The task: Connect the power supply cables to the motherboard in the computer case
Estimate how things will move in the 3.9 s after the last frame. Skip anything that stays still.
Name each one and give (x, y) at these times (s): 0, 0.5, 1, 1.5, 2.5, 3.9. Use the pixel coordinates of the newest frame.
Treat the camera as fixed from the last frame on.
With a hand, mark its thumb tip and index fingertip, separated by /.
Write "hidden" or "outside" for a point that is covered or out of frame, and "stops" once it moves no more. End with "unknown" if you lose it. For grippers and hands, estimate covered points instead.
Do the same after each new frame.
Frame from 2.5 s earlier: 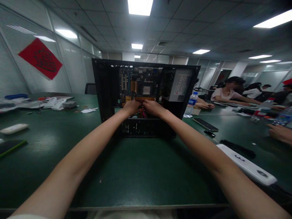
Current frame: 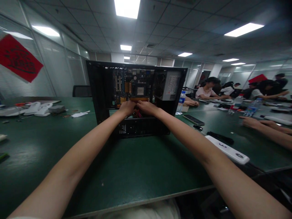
right hand: (140, 108)/(136, 106) (140, 108)/(136, 106) (144, 107)/(141, 107) stops

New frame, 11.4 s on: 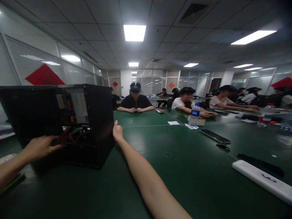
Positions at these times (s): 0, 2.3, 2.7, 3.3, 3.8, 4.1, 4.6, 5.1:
black open computer case: (64, 127) (142, 124) stops
multicolored power cable bundle: (73, 134) (73, 134) (147, 134) (142, 132) (141, 116) (146, 123) (148, 124) (151, 123)
left hand: (65, 138)/(60, 139) (138, 144)/(137, 145) (142, 129)/(144, 127) (134, 128)/(135, 130) (135, 118)/(137, 103) (139, 143)/(148, 122) (145, 143)/(155, 116) (147, 144)/(156, 111)

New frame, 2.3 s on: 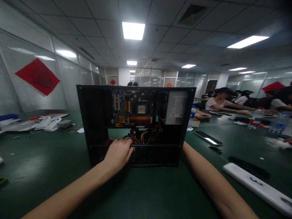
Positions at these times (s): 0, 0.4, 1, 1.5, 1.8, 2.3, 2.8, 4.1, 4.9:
multicolored power cable bundle: (142, 136) (143, 135) (136, 135) (134, 123) (140, 130) (142, 133) (144, 131) (146, 128) (145, 127)
left hand: (132, 147)/(130, 147) (135, 132)/(138, 129) (127, 131)/(128, 132) (126, 122)/(130, 106) (130, 148)/(141, 125) (136, 149)/(147, 120) (138, 150)/(148, 115) (138, 127)/(143, 107) (135, 127)/(139, 109)

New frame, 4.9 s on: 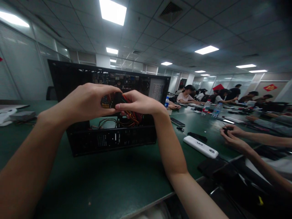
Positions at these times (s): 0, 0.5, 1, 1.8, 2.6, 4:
multicolored power cable bundle: (128, 110) (128, 112) (129, 112) (124, 114) (125, 111) (122, 120)
left hand: (119, 109)/(122, 94) (119, 109)/(123, 94) (119, 107)/(124, 95) (113, 110)/(119, 99) (118, 104)/(121, 104) (118, 118)/(119, 118)

